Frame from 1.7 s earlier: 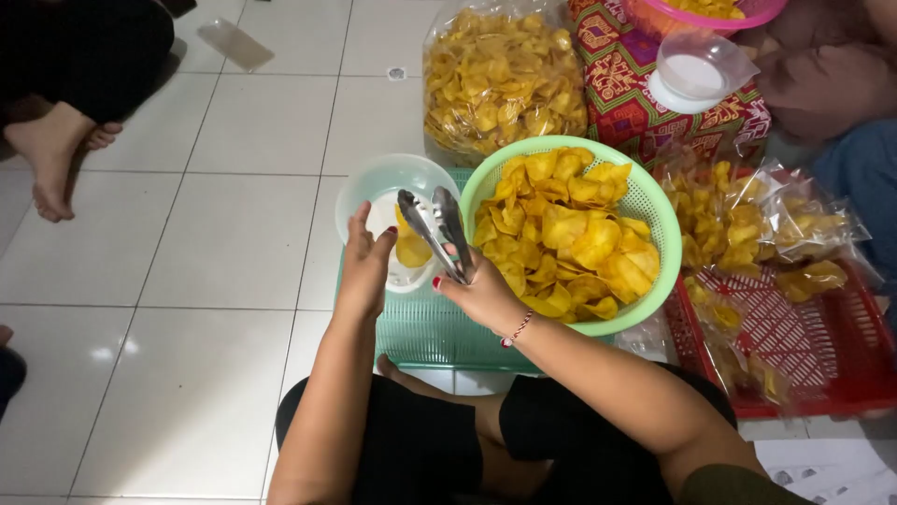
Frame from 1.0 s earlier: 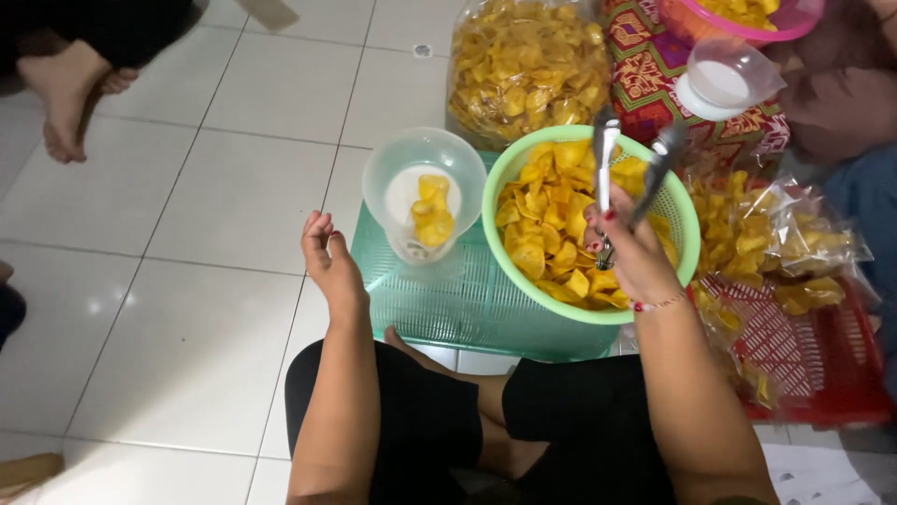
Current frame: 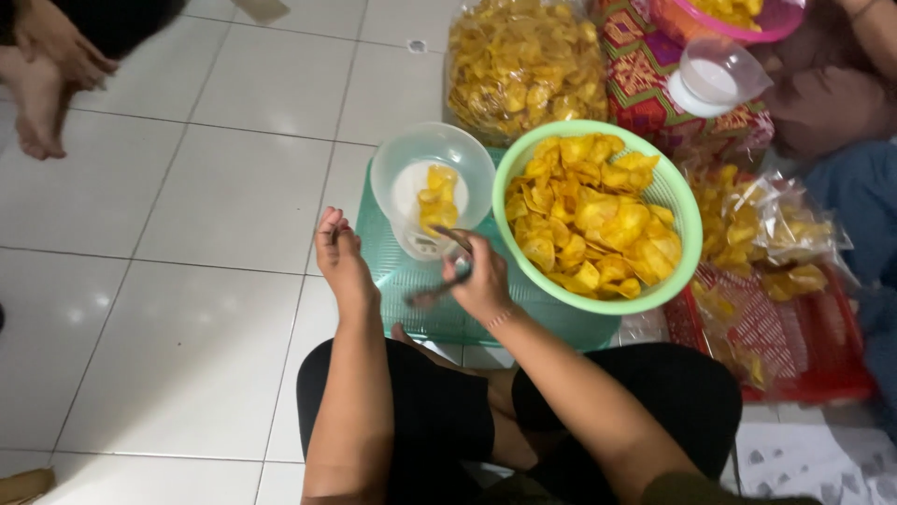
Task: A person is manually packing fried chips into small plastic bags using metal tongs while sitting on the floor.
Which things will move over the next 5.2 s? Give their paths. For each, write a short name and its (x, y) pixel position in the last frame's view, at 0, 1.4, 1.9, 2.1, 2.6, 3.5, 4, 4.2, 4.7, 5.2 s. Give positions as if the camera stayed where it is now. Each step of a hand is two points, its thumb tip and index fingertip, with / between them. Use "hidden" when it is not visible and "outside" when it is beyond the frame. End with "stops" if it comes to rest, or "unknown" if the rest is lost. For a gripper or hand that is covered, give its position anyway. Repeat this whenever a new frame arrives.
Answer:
metal tongs: (448, 267) (773, 227) (658, 266) (665, 260) (662, 269) (741, 216) (657, 227) (643, 221) (580, 230) (572, 231)
small clear bag filled with chips: (437, 205) (777, 207) (759, 261) stops
small clear plastic bag: hidden hidden hidden hidden hidden (647, 211) (562, 232) (567, 248) (548, 261) (544, 275)
left hand: (349, 231)/(342, 211) (330, 234)/(320, 226) (337, 228)/(325, 215) (343, 227)/(331, 216) (349, 228)/(337, 215) (554, 257)/(580, 274) (527, 234)/(533, 234) (543, 252)/(547, 254) (546, 256)/(524, 262) (549, 255)/(529, 280)
right hand: (447, 258)/(458, 236) (721, 248)/(744, 232) (645, 279)/(660, 263) (645, 266)/(665, 256) (659, 276)/(660, 274) (675, 235)/(683, 207) (602, 253)/(606, 228) (583, 251)/(607, 217) (558, 258)/(566, 235) (545, 273)/(552, 244)

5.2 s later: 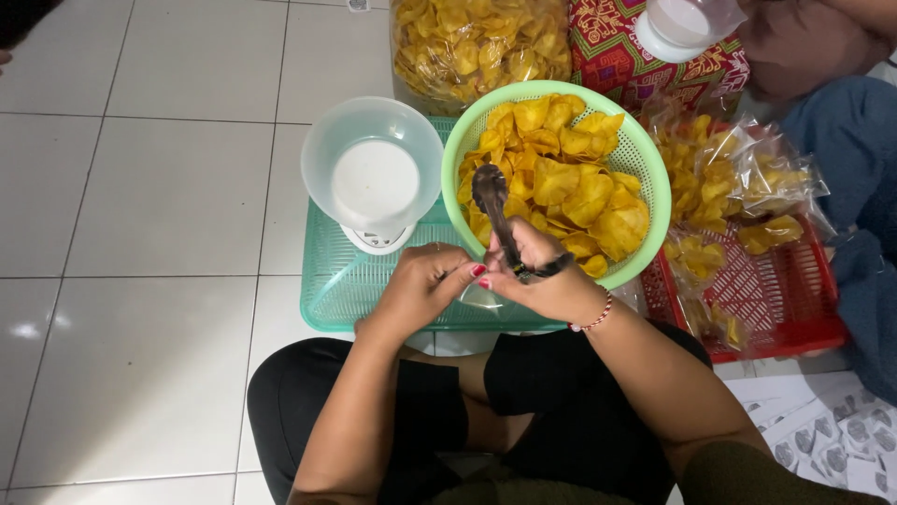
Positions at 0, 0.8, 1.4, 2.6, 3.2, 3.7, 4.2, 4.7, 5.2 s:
metal tongs: (510, 231) (545, 228) (526, 222) (570, 197) (501, 351) (560, 229) (563, 232) (564, 220) (550, 236)
small clear plastic bag: (479, 285) (486, 281) (471, 291) (438, 240) (427, 214) (394, 236) (451, 249) (413, 237) (425, 250)
left hand: (481, 265)/(461, 293) (481, 269)/(459, 282) (489, 281)/(447, 281) (424, 235)/(429, 236) (427, 238)/(401, 193) (438, 275)/(408, 212) (443, 253)/(431, 206) (444, 249)/(439, 202) (434, 255)/(419, 202)
right hand: (483, 280)/(489, 247) (504, 260)/(513, 230) (496, 290)/(486, 258) (523, 246)/(536, 221) (446, 333)/(459, 297) (493, 256)/(509, 242) (487, 264)/(499, 245) (490, 264)/(506, 239) (490, 274)/(493, 254)

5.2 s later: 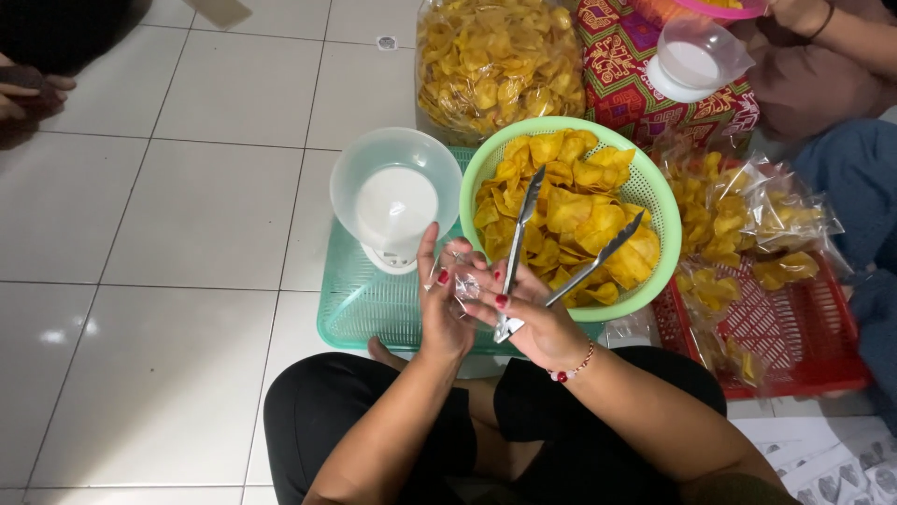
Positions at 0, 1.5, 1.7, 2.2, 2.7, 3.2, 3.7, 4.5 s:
metal tongs: (554, 260) (548, 261) (547, 258) (637, 208) (607, 209) (619, 227) (549, 257) (565, 264)
small clear plastic bag: (435, 269) (393, 260) (393, 260) (380, 221) (353, 216) stops
left hand: (443, 275)/(431, 225) (404, 253)/(408, 225) (388, 247)/(397, 222) (377, 210)/(395, 192) (337, 208)/(355, 190) (333, 210)/(351, 191) stops
right hand: (495, 294)/(499, 276) (507, 304)/(507, 290) (509, 300)/(508, 286) (585, 254)/(583, 186) (607, 232)/(638, 213) (623, 242)/(636, 235) (564, 276)/(564, 255) (585, 275)/(578, 264)

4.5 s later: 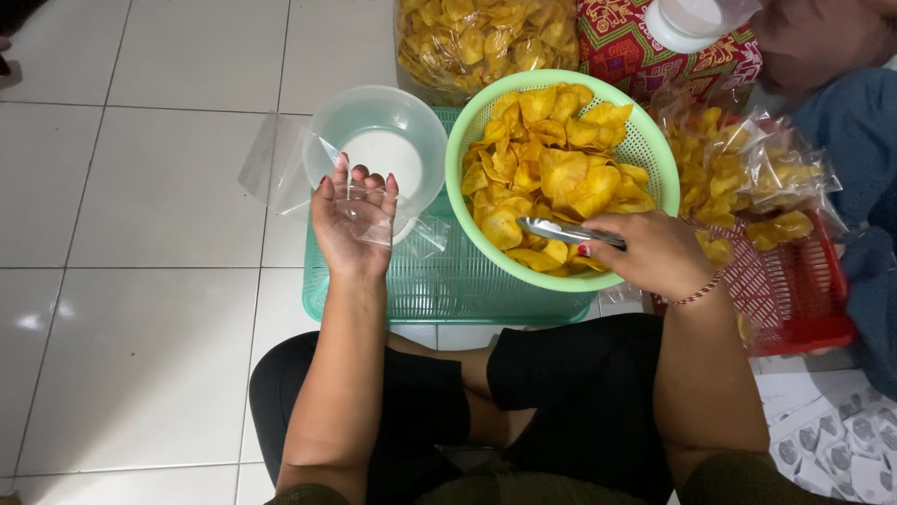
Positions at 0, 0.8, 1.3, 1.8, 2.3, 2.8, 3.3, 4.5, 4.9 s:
metal tongs: (572, 234) (569, 234) (570, 226) (523, 227) (524, 237) (515, 238) (490, 239) (471, 244) (464, 248)
small clear plastic bag: (339, 187) (332, 191) (339, 195) (342, 194) (337, 198) (328, 194) (375, 200) (374, 203) (381, 194)
yellow fried chip: (502, 229) (502, 230) (489, 207) (442, 211) (435, 219) (434, 223) (426, 219) (416, 214) (409, 203)
left hand: (322, 178)/(339, 160) (321, 180)/(335, 161) (336, 185)/(344, 161) (337, 193)/(345, 167) (321, 193)/(328, 167) (321, 189)/(330, 161) (405, 202)/(399, 170) (393, 206)/(423, 164) (423, 202)/(455, 203)
right hand: (593, 246)/(585, 235) (588, 244)/(583, 231) (588, 242)/(570, 218) (542, 248)/(543, 216) (533, 254)/(527, 221) (528, 257)/(525, 227) (499, 261)/(496, 236) (501, 270)/(494, 257) (492, 273)/(483, 264)

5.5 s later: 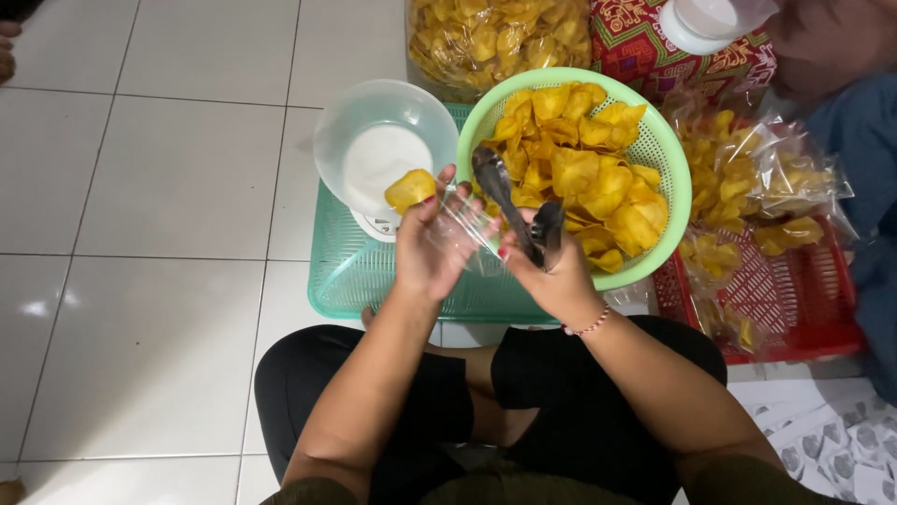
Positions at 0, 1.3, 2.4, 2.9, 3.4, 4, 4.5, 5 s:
metal tongs: (519, 213) (529, 207) (536, 230) (541, 230) (575, 245) (496, 264) (555, 250) (554, 197)
small clear plastic bag: (428, 203) (431, 207) (453, 208) (417, 194) (389, 203) (394, 204) (379, 202) (407, 219)
yellow fried chip: (411, 191) (422, 192) (439, 171) (407, 181) (377, 189) (387, 193) (358, 185) (379, 188)
left hand: (431, 200)/(447, 168) (441, 218)/(447, 165) (444, 192)/(466, 198) (388, 183)/(406, 157) (359, 184)/(352, 153) (367, 186)/(362, 160) (335, 177)/(344, 154) (341, 179)/(374, 157)
right hand: (499, 252)/(508, 219) (504, 252)/(521, 212) (510, 251)/(514, 223) (501, 261)/(500, 227) (533, 249)/(536, 218) (487, 274)/(483, 256) (527, 249)/(538, 223) (533, 233)/(546, 201)

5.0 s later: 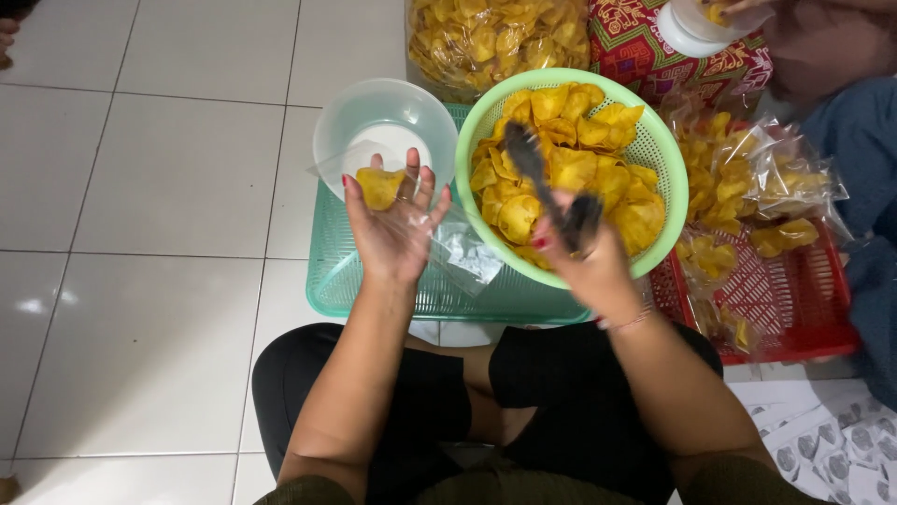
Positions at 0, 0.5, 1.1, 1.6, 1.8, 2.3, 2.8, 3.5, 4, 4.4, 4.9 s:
metal tongs: (554, 196) (560, 175) (550, 174) (580, 205) (577, 218) (574, 208) (550, 285) (485, 250) (476, 243) (470, 237) (545, 182)
small clear plastic bag: (406, 217) (399, 216) (394, 220) (388, 221) (380, 215) (373, 210) (387, 219) (407, 226) (416, 222) (416, 207) (423, 211)
yellow fried chip: (378, 187) (366, 187) (362, 188) (351, 188) (346, 187) (345, 185) (365, 192) (392, 198) (392, 184) (373, 174) (366, 163)
yellow fried chip: hidden hidden hidden hidden hidden (505, 186) (475, 272) (420, 229) (413, 222) (400, 203) (391, 195)
left hand: (341, 177)/(374, 156) (325, 176)/(364, 157) (322, 177)/(360, 159) (315, 177)/(349, 161) (311, 177)/(345, 163) (313, 176)/(341, 161) (334, 184)/(352, 159) (357, 189)/(378, 168) (371, 189)/(386, 163) (363, 187)/(406, 168) (358, 178)/(392, 159)
right hand: (533, 232)/(546, 200) (573, 192)/(579, 179) (569, 187)/(576, 172) (599, 224)/(601, 196) (594, 242)/(596, 207) (604, 228)/(606, 194) (600, 301)/(591, 269) (517, 267)/(520, 248) (504, 258)/(506, 238) (495, 256)/(506, 219) (513, 256)/(522, 212)

